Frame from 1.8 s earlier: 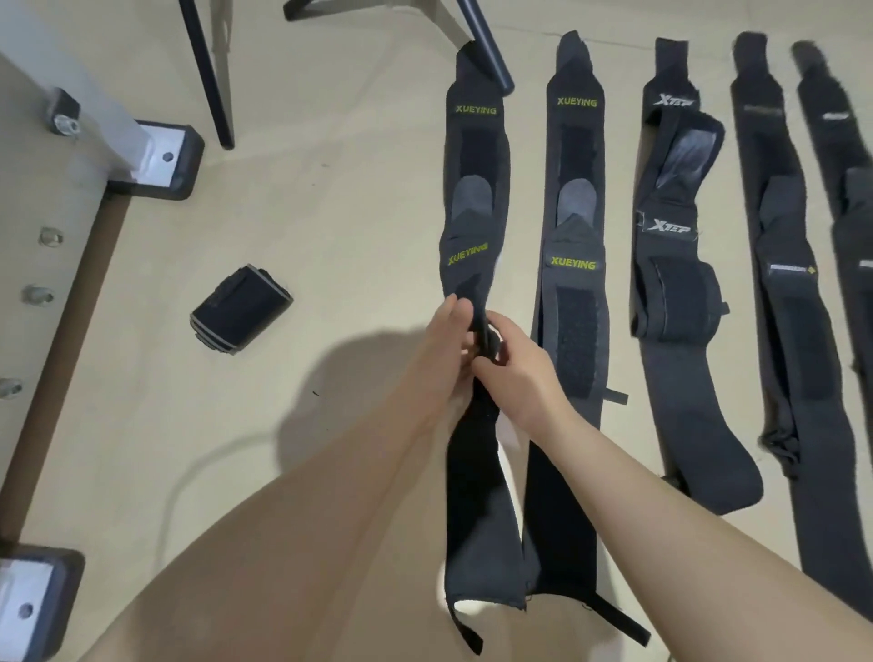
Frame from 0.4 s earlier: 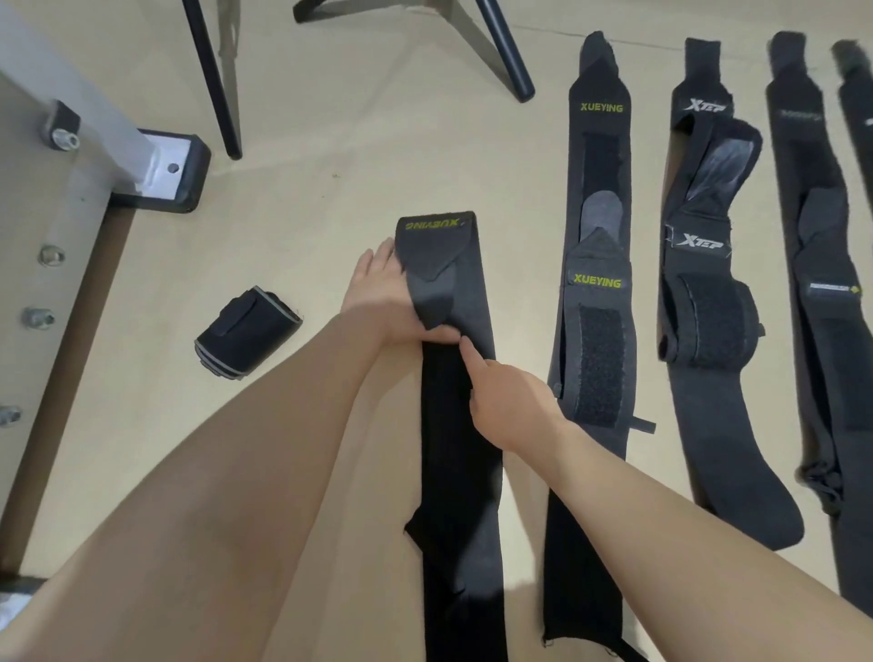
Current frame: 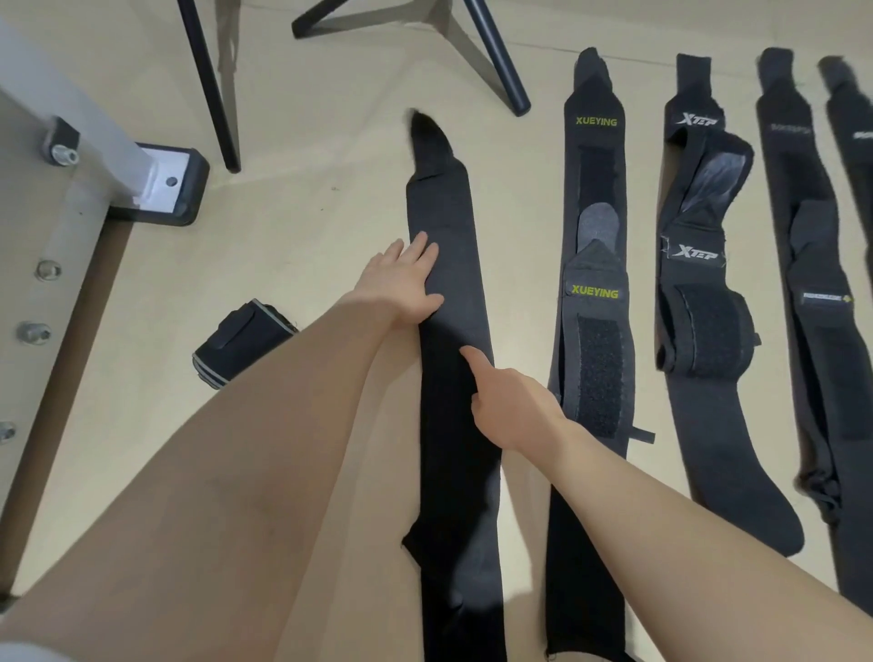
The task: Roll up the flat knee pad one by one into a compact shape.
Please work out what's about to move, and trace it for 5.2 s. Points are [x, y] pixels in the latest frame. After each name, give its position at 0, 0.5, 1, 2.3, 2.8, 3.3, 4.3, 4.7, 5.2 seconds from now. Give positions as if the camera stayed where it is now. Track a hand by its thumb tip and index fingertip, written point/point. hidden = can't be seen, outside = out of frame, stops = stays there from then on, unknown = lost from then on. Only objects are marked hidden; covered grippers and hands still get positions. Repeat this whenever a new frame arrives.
black XUEYING knee wrap: [456, 396] [473, 412] [489, 334] [480, 341] [480, 351] [484, 358] [484, 341] [492, 339] [484, 313]
left hand: [435, 290]/[433, 233] [479, 473]/[464, 398] [475, 380]/[484, 360] [474, 554]/[471, 558] [480, 583]/[483, 548] [482, 565]/[483, 552] [461, 545]/[465, 532] [463, 533]/[475, 506] [449, 525]/[466, 486]
right hand: [483, 390]/[464, 334] [497, 382]/[482, 325] [533, 517]/[518, 503] [529, 567]/[509, 548] [522, 584]/[524, 577] [499, 549]/[503, 532] [512, 499]/[511, 489] [508, 557]/[518, 532] [514, 514]/[507, 492]

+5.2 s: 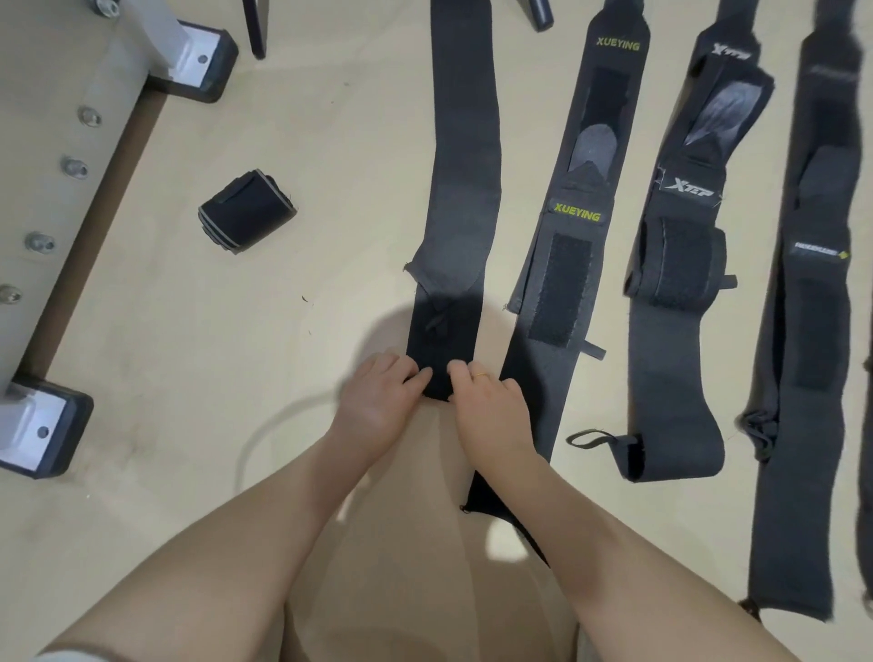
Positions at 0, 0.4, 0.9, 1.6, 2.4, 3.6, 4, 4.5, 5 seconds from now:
black XUEYING knee wrap: [461, 212] [459, 215] [463, 227] [465, 232] [464, 220] [454, 253] [453, 260] [453, 244] [460, 272]
left hand: [401, 401]/[421, 370] [389, 416]/[398, 393] [422, 389]/[417, 382] [402, 411]/[403, 379] [426, 341]/[431, 327] [413, 374]/[410, 362] [424, 382]/[418, 354] [421, 329]/[423, 318] [415, 365]/[413, 327]
right hand: [458, 398]/[456, 379] [468, 399]/[465, 392] [447, 398]/[456, 374] [474, 430]/[472, 407] [465, 402]/[470, 380] [454, 429]/[462, 411] [451, 368]/[449, 357] [437, 352]/[449, 330] [424, 349]/[435, 333]

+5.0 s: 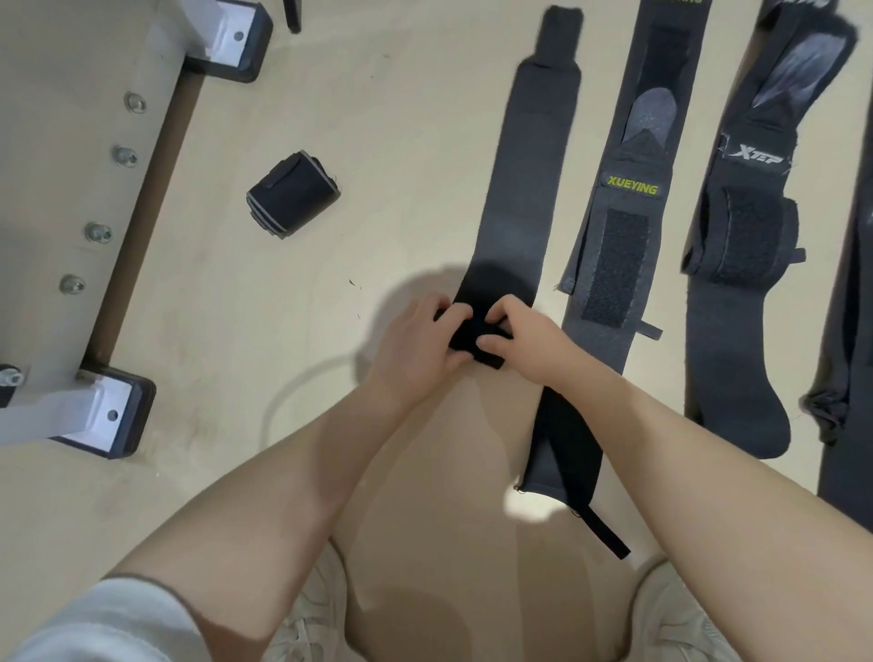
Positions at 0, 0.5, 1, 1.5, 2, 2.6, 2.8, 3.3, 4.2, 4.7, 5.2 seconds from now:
black XUEYING knee wrap: [511, 252] [471, 266] [407, 346] [363, 350] [334, 357] [347, 365] [341, 361] [369, 369] [336, 307] [385, 286] [387, 313]
left hand: [467, 348]/[463, 309] [446, 344]/[434, 331] [327, 366]/[308, 349] [317, 345]/[288, 307] [308, 332]/[289, 303] [303, 331]/[289, 309] [304, 331]/[289, 307] [302, 334]/[290, 314] [276, 326]/[230, 325] [361, 355]/[326, 348] [381, 373]/[366, 387]
right hand: [476, 332]/[484, 315] [463, 389]/[470, 364] [335, 386]/[337, 401] [377, 352]/[365, 316] [328, 332]/[337, 317] [323, 352]/[351, 342] [355, 375]/[359, 355] [367, 379]/[382, 374] [435, 322]/[404, 276] [395, 350]/[371, 319] [376, 413]/[378, 374]

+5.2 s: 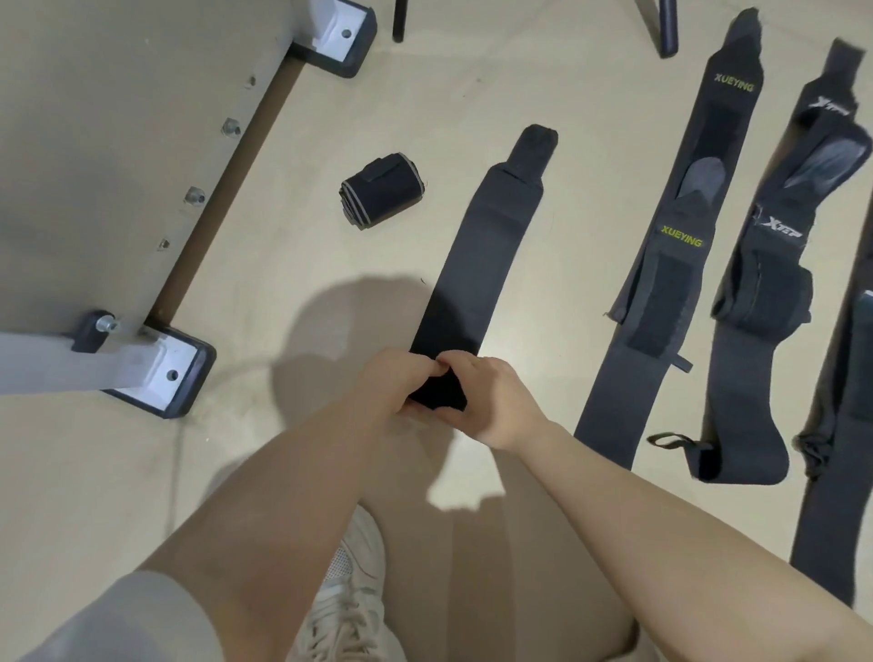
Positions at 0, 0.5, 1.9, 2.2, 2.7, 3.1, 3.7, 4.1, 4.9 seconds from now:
black XUEYING knee wrap: [460, 314] [455, 305] [448, 286] [463, 275] [453, 309] [490, 329] [825, 110] outside outside
left hand: [445, 368]/[431, 379] [433, 384]/[438, 342] [449, 322]/[430, 298] [443, 283]/[421, 283] [464, 366]/[438, 351] [478, 356]/[469, 359] [848, 153]/[814, 81] outside outside
right hand: [440, 404]/[442, 369] [459, 361]/[452, 351] [456, 336]/[467, 295] [454, 291]/[480, 301] [460, 371]/[475, 333] [471, 367]/[492, 343] [823, 153]/[755, 151] outside outside

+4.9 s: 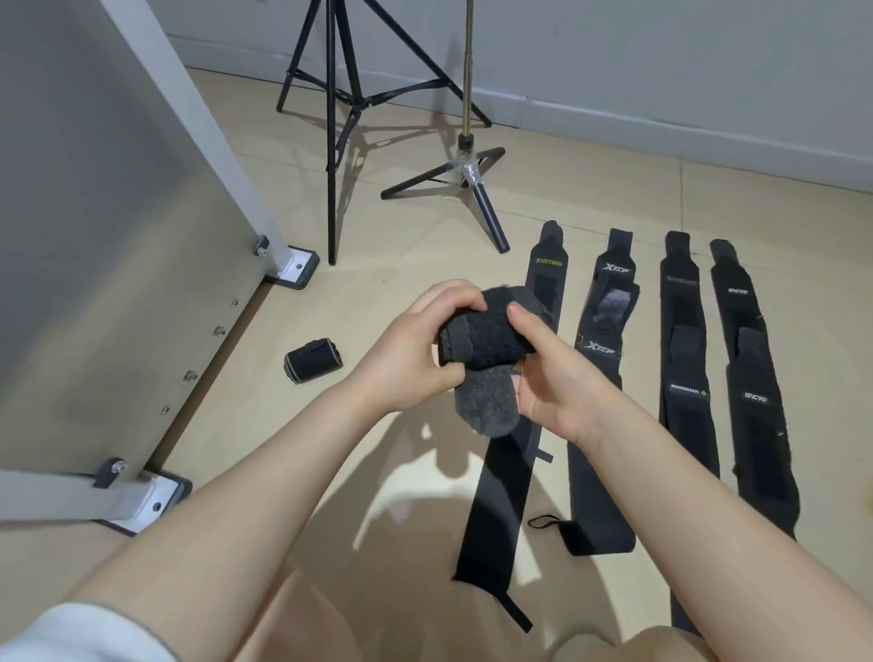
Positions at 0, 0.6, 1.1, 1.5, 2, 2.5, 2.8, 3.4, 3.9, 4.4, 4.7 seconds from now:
black XUEYING knee wrap: [488, 338] [451, 333] [459, 309] [439, 330] [420, 390] [364, 396] [340, 404] [377, 392] [352, 377] stops
left hand: [459, 366]/[490, 310] [438, 324]/[436, 320] [453, 303]/[430, 278] [435, 324]/[424, 305] [421, 394]/[425, 331] [357, 402]/[353, 390] [345, 411]/[323, 396] [361, 411]/[347, 387] [349, 399]/[351, 366] [464, 416]/[479, 409] [482, 451]/[502, 426]
right hand: [500, 308]/[470, 321] [457, 357]/[461, 362] [468, 331]/[480, 346] [435, 358]/[444, 370] [408, 411]/[414, 364] [368, 391]/[363, 389] [348, 413]/[353, 423] [384, 389]/[400, 389] [400, 397]/[401, 389] [539, 440]/[523, 399] [531, 460]/[519, 444]

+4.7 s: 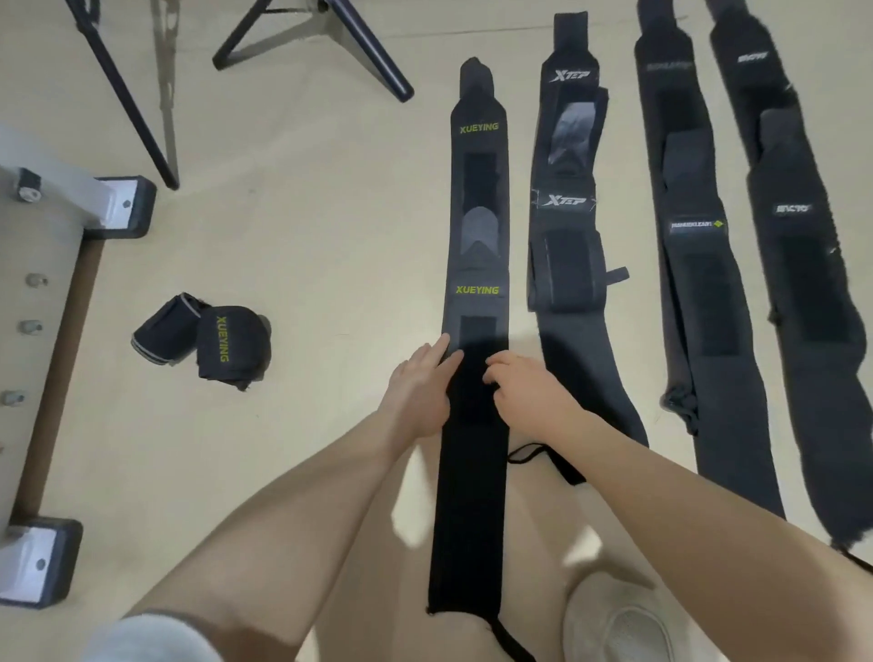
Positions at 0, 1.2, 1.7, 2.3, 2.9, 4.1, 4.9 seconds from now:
black XUEYING knee wrap: [475, 358] [434, 357] [437, 341] [432, 312] [445, 293] [434, 300] [441, 299]
left hand: [432, 387]/[454, 345] [408, 336]/[413, 316] [418, 341]/[413, 250] [412, 345]/[414, 248] [429, 313]/[433, 269] [457, 500]/[435, 493] [454, 504]/[435, 519]
right hand: [496, 382]/[479, 364] [413, 370]/[406, 327] [440, 208]/[443, 203] [453, 109]/[445, 116] [446, 379]/[435, 332] [473, 482]/[465, 468] [489, 513]/[485, 499]

